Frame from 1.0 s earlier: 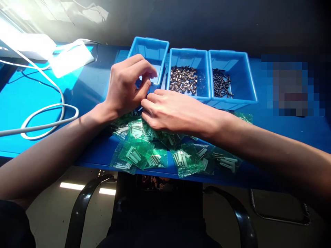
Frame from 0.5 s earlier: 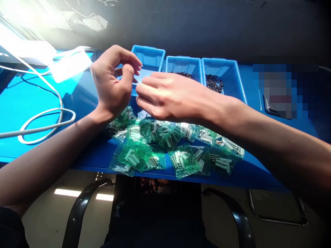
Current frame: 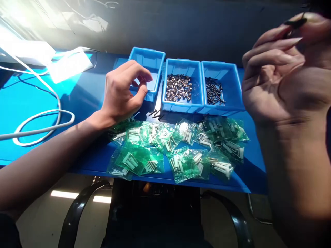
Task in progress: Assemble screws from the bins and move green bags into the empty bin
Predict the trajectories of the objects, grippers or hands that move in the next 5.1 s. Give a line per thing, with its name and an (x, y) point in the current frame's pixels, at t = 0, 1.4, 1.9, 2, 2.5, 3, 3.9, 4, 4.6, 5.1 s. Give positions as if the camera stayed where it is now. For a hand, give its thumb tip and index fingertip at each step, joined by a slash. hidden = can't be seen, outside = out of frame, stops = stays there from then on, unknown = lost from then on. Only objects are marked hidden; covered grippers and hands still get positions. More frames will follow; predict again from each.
handful of black screws: (296, 23) hidden hidden hidden (275, 77) (278, 78) hidden hidden hidden hidden
left hand: (144, 86)/(154, 82) (144, 89)/(152, 86) (147, 90)/(153, 84) (151, 91)/(155, 84) (160, 109)/(168, 94) (160, 107)/(168, 98) (166, 162)/(153, 128) (178, 174)/(160, 134) (191, 171)/(189, 143) (188, 167)/(189, 140)

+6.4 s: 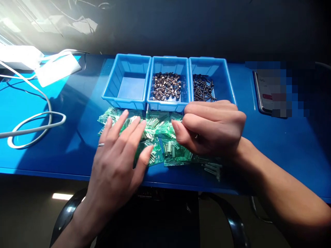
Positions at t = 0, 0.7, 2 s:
left hand: (149, 149)/(150, 123) (113, 123)/(122, 110) (172, 96)/(198, 103)
right hand: (175, 125)/(191, 134) (168, 130)/(187, 136) (177, 135)/(173, 126)

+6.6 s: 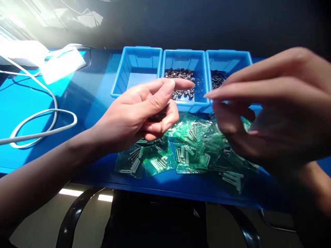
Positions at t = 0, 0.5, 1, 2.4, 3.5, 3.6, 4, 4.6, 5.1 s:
handful of black screws: (158, 116) (166, 123) hidden (164, 132) stops
left hand: (177, 85)/(198, 85) (171, 92)/(198, 105) (179, 131)/(199, 125) (169, 109)/(176, 104) (181, 121)/(184, 113) (182, 124)/(184, 113) (182, 125)/(187, 111) (179, 121)/(183, 111) (182, 122)/(183, 110)
right hand: (212, 114)/(212, 92) (219, 120)/(211, 103) (216, 121)/(210, 99) (174, 148)/(167, 143) (199, 120)/(193, 110) (198, 119)/(191, 110) (197, 124)/(193, 113) (198, 125)/(199, 113) (202, 119)/(198, 114)

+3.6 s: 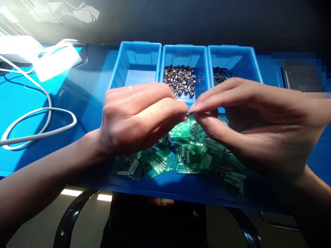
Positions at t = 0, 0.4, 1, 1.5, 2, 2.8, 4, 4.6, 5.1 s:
left hand: (183, 124)/(185, 112) (184, 125)/(189, 110) (180, 120)/(185, 110) (183, 121)/(184, 108) (183, 122)/(180, 116) (167, 109)/(176, 79) (160, 112)/(175, 86) (167, 118)/(178, 91) (160, 125)/(176, 110)
right hand: (201, 118)/(194, 108) (200, 124)/(196, 111) (201, 124)/(203, 111) (205, 118)/(202, 112) (206, 119)/(204, 111) (207, 121)/(197, 105) (175, 146)/(165, 141) (187, 132)/(178, 130) (194, 127)/(192, 115)

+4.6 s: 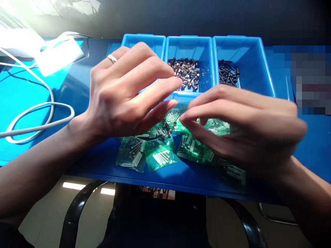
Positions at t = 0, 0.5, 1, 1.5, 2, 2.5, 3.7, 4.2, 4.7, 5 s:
black screw: hidden (187, 110) (187, 115) (186, 117) (186, 115) (186, 117) hidden hidden hidden hidden
left hand: (171, 110)/(183, 82) (164, 117)/(181, 101) (171, 119)/(182, 100) (176, 128)/(184, 109) (175, 124)/(180, 107) (179, 125)/(180, 110) (165, 101)/(173, 90) (164, 100)/(172, 91) (163, 100)/(176, 90) (161, 96)/(178, 84)
right hand: (191, 124)/(182, 121) (198, 118)/(197, 104) (197, 121)/(193, 113) (196, 119)/(192, 116) (197, 118)/(199, 114) (199, 116)/(198, 116) unknown

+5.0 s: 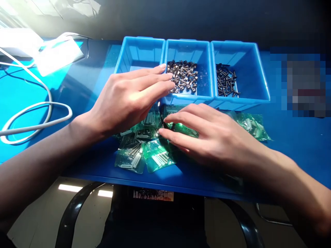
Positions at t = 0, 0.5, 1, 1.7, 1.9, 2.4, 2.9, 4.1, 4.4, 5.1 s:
black screw: hidden hidden hidden (187, 113) (188, 110) (187, 110) (188, 108) (196, 95) hidden hidden
left hand: (160, 98)/(177, 86) (162, 99)/(178, 88) (173, 120)/(185, 100) (168, 123)/(183, 107) (167, 120)/(180, 100) (166, 124)/(179, 106) (166, 125)/(178, 105) (165, 109)/(175, 95) (164, 101)/(170, 89) (166, 108)/(171, 91)
right hand: (179, 139)/(164, 131) (179, 140)/(173, 139) (197, 122)/(183, 111) (198, 121)/(183, 118) (199, 124)/(188, 118) (188, 128)/(186, 107) (197, 121)/(198, 104) (212, 109)/(215, 95) (253, 63)/(255, 44) (178, 133)/(169, 129)

